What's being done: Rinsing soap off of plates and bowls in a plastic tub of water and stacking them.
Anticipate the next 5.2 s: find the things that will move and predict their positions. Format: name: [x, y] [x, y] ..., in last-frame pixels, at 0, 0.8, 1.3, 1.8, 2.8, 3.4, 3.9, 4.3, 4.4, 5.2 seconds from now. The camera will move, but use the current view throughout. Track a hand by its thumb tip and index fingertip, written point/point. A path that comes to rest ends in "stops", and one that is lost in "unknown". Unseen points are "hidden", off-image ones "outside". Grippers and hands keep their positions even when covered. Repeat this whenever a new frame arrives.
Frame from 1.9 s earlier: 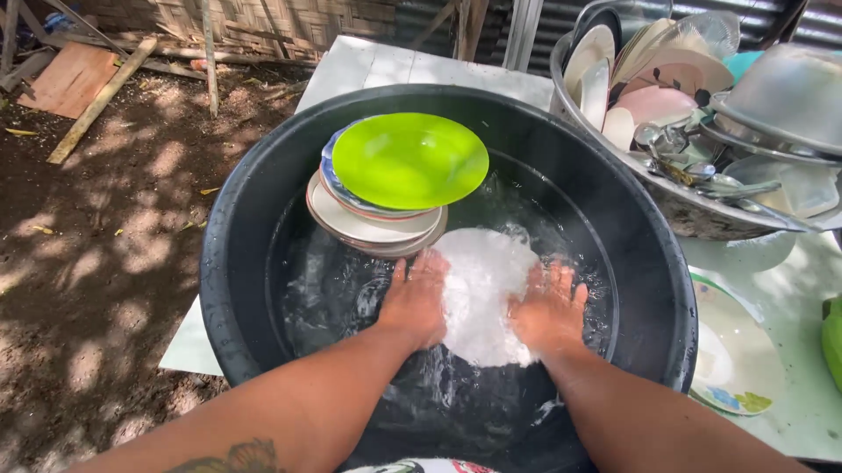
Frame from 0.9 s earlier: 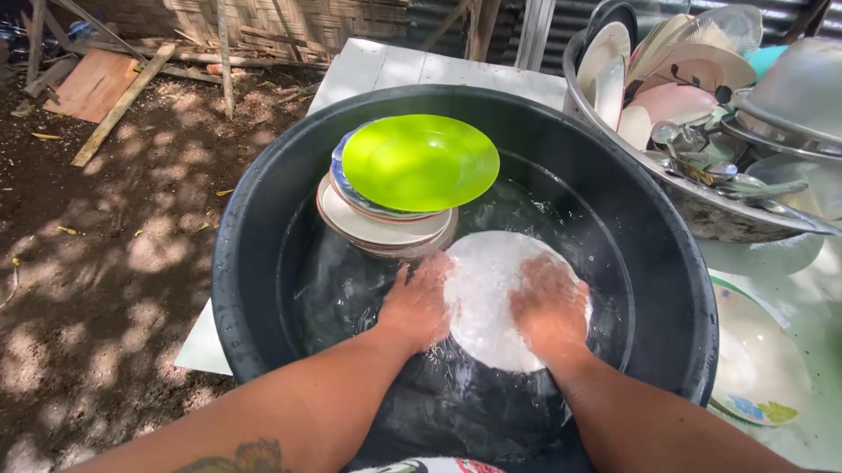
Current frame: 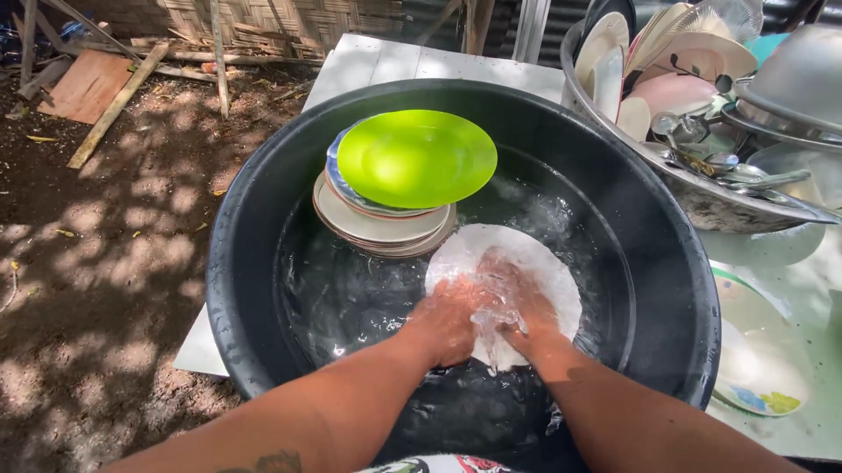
plain white plate: [504, 293] [494, 289] [511, 295] [523, 296] [503, 289] [500, 295] [643, 173] outside outside [700, 387]
cream bowl with blue and green flowers: [756, 347] [756, 347] [756, 347] [756, 347] [756, 347] [756, 347] [756, 347] [756, 347] [756, 347] [743, 324]
green-rimmed plate with pink rose: [726, 273] [726, 273] [726, 273] [726, 273] [726, 273] [726, 273] [726, 273] [726, 273] [726, 273] [772, 270]
left hand: [460, 321]/[470, 286] [461, 329]/[466, 290] [468, 318]/[470, 281] [460, 312]/[465, 277] [460, 305]/[467, 272] [457, 294]/[453, 246] [537, 226]/[521, 214] [706, 242]/[701, 211] [787, 335]/[804, 314] [673, 322]/[662, 320]
right hand: [516, 289]/[519, 255] [520, 306]/[525, 274] [502, 307]/[500, 273] [509, 294]/[520, 256] [503, 301]/[502, 253] [547, 271]/[566, 251] [723, 134]/[738, 107] unknown

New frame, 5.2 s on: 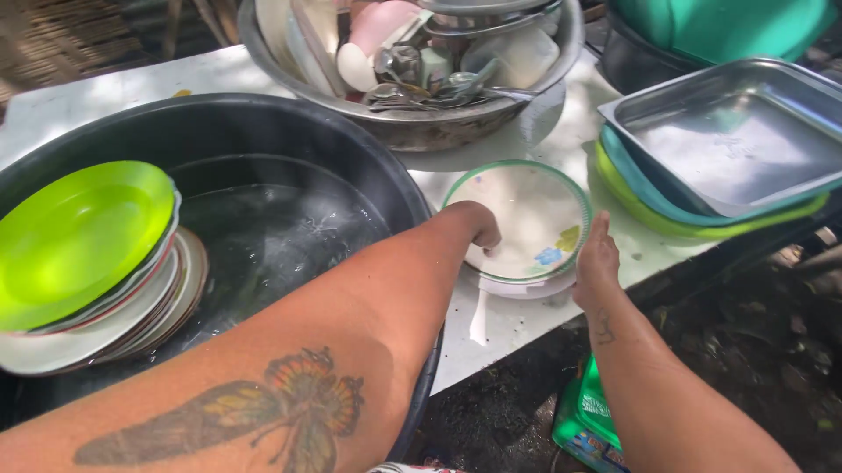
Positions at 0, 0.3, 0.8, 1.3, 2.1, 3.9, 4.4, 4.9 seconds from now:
plain lime green plastic plate: [76, 243] [76, 243] [76, 243] [185, 153] [273, 333] [270, 313] [272, 321] [291, 253]
cream bowl with blue and green flowers: [521, 223] [494, 239] [358, 306] stops
green-rimmed plate with pink rose: [521, 166] [489, 177] [358, 234] stops
left hand: [477, 246]/[474, 246] [478, 193]/[461, 182] [257, 282]/[253, 265] [196, 315]/[212, 308] [246, 367]/[234, 313] [208, 338]/[215, 318] [212, 340]/[225, 327] [260, 301]/[239, 294]
right hand: [599, 226]/[590, 230] [521, 172]/[546, 158] [136, 189]/[162, 194] [276, 132]/[263, 118] [288, 321]/[266, 279] [591, 99]/[561, 88] [244, 342]/[237, 296] [310, 204]/[317, 179]

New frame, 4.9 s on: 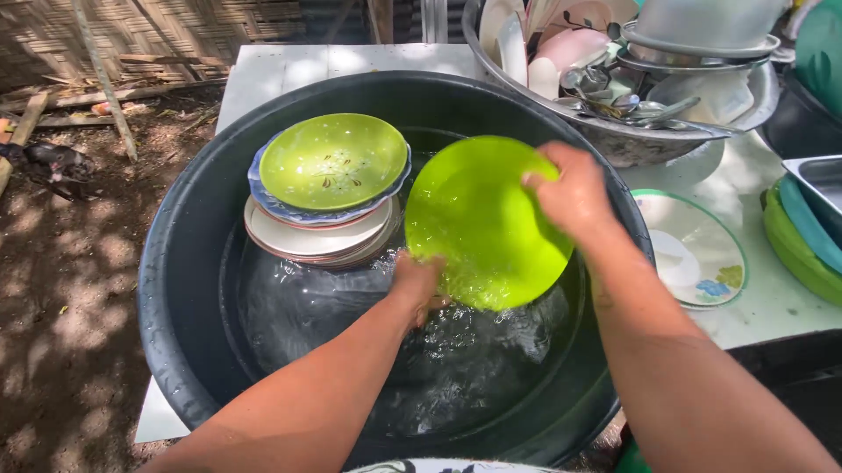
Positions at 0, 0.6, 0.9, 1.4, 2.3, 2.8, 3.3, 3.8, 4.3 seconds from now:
plain lime green plastic plate: [489, 222] outside outside [810, 280] [668, 304] stops
green dish with white flowers: [333, 162] [333, 162] [333, 162] [333, 162] [333, 162] [333, 162] [333, 162] [333, 162] [347, 172]
green-rimmed plate with pink rose: [671, 196] [693, 198] [676, 199] [687, 194] [730, 203] [665, 205] stops
left hand: [441, 259]/[416, 250] [655, 195]/[655, 178] [647, 270]/[644, 265] [629, 276]/[621, 269] [708, 207]/[708, 210] [588, 176]/[593, 170] [427, 294]/[431, 274] [409, 272]/[411, 261] [377, 236]/[389, 247]
right hand: [532, 182]/[538, 163] outside outside [799, 294]/[825, 287] [726, 294]/[719, 305] [714, 129]/[748, 109] [466, 297]/[484, 294] [406, 175]/[415, 170] [410, 175]/[414, 179]

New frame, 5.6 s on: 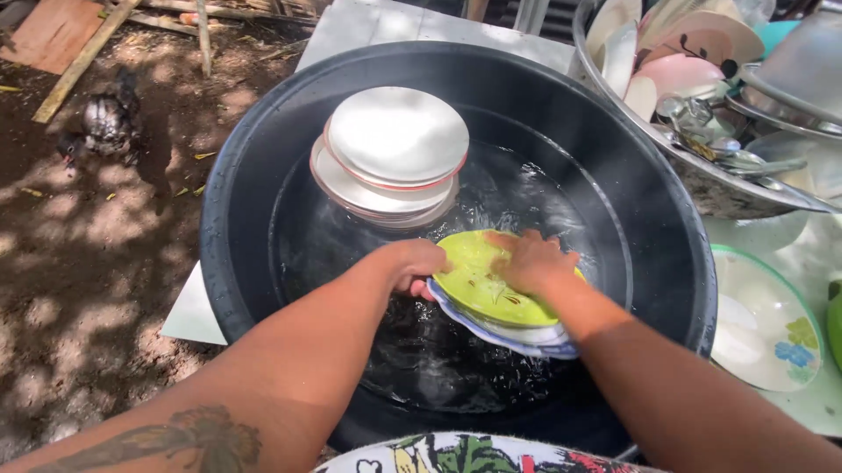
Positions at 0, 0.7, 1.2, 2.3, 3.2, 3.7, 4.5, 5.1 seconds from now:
green dish with white flowers: [507, 277] [530, 215] [510, 23] [525, 270] [504, 261] [532, 256] outside [588, 230]
blue and white patterned plate: [513, 334] [495, 260] [512, 274] [444, 263] [566, 267] [512, 317] [502, 275] [502, 271]
left hand: [445, 269]/[443, 284] [458, 257]/[459, 259] [463, 277]/[466, 290] [443, 240]/[432, 229] [440, 246]/[434, 251] [458, 239]/[435, 243] [455, 260]/[455, 256] [447, 248]/[434, 225]
right hand: [488, 262]/[496, 225] [555, 248]/[552, 240] [522, 56]/[567, 4] [563, 247]/[571, 237] [463, 273]/[473, 231] [570, 246]/[580, 247] [404, 9]/outside [644, 208]/[635, 195]

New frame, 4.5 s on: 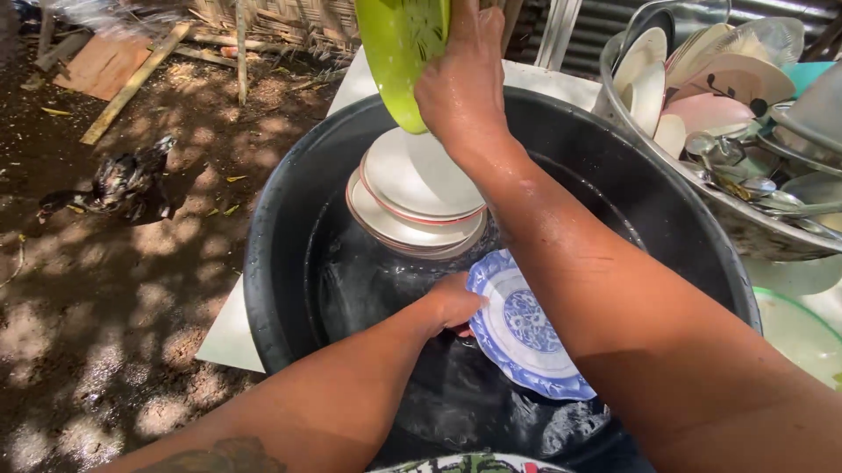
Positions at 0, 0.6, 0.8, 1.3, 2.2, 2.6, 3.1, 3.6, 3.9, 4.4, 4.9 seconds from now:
green dish with white flowers: [401, 46] [621, 281] [554, 297] [542, 310] [556, 281] [753, 151] [449, 139] [564, 289] [549, 294] [639, 251] [696, 214]
blue and white patterned plate: [533, 322] [544, 317] [542, 372] [550, 376] [555, 349] [562, 305] [541, 331] [501, 320] [528, 342] [689, 211] hidden
left hand: [483, 300]/[482, 295] [475, 287]/[461, 262] [471, 275]/[464, 275] [485, 290]/[485, 273] [478, 286]/[472, 273] [493, 284]/[494, 289] [491, 297]/[493, 302] [460, 274]/[469, 272] [523, 266]/[509, 246] [596, 229]/[640, 185] [589, 172]/[603, 125]
right hand: [452, 64]/outside [681, 262]/[671, 247] [607, 281]/[604, 270] [571, 300]/[590, 275] [631, 257]/[633, 237] [794, 159]/[837, 143] [497, 167]/[496, 80] [616, 290]/[614, 265] [557, 307]/[589, 277] [644, 262]/[630, 250] outside

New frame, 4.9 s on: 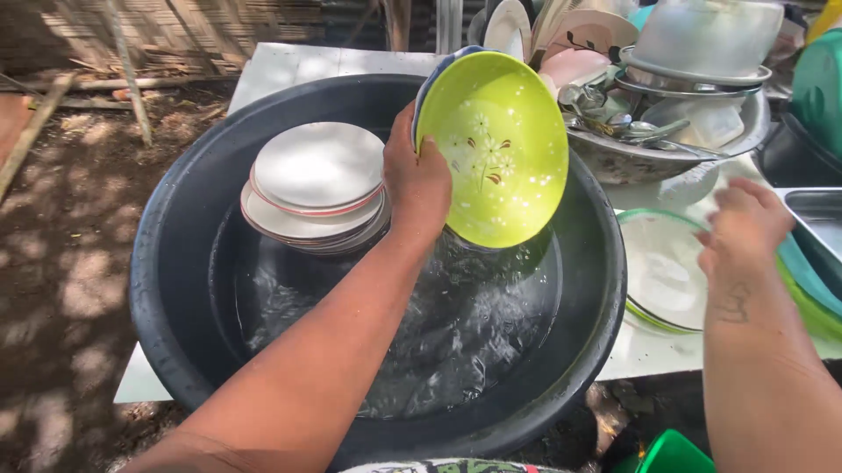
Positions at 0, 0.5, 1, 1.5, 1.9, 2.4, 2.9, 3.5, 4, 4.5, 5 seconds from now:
green dish with white flowers: [493, 148] [650, 108] [709, 181] [656, 236] [679, 256] [710, 281] [737, 303] [751, 257] [739, 267] hidden hidden
blue and white patterned plate: hidden outside outside [825, 281] outside outside outside outside outside hidden hidden
cream bowl with blue and green flowers: [666, 272] [679, 265] [741, 285] [761, 284] [711, 248] [677, 253] [688, 232] [654, 260] [634, 253] [702, 264] [713, 262]
green-rimmed plate with pink rose: [655, 213] [684, 209] [688, 285] [726, 264] [733, 302] [728, 310] outside outside outside [694, 305] [713, 306]
left hand: [431, 135]/[429, 90] [541, 90]/[541, 38] [655, 146]/[678, 97] [620, 216]/[599, 189] [621, 214]/[592, 236] [574, 243]/[570, 240] [594, 236]/[593, 243] [573, 241]/[564, 240] [571, 236]/[561, 234] [596, 239]/[571, 219] [617, 250]/[582, 231]
right hand: [715, 202]/[725, 186] [690, 293]/[714, 306] [755, 306]/[759, 299] [756, 317]/[750, 304] [696, 288]/[720, 281] [728, 266]/[726, 266] [783, 206]/[799, 210] outside outside [698, 272]/[721, 278] [743, 264]/[728, 269]

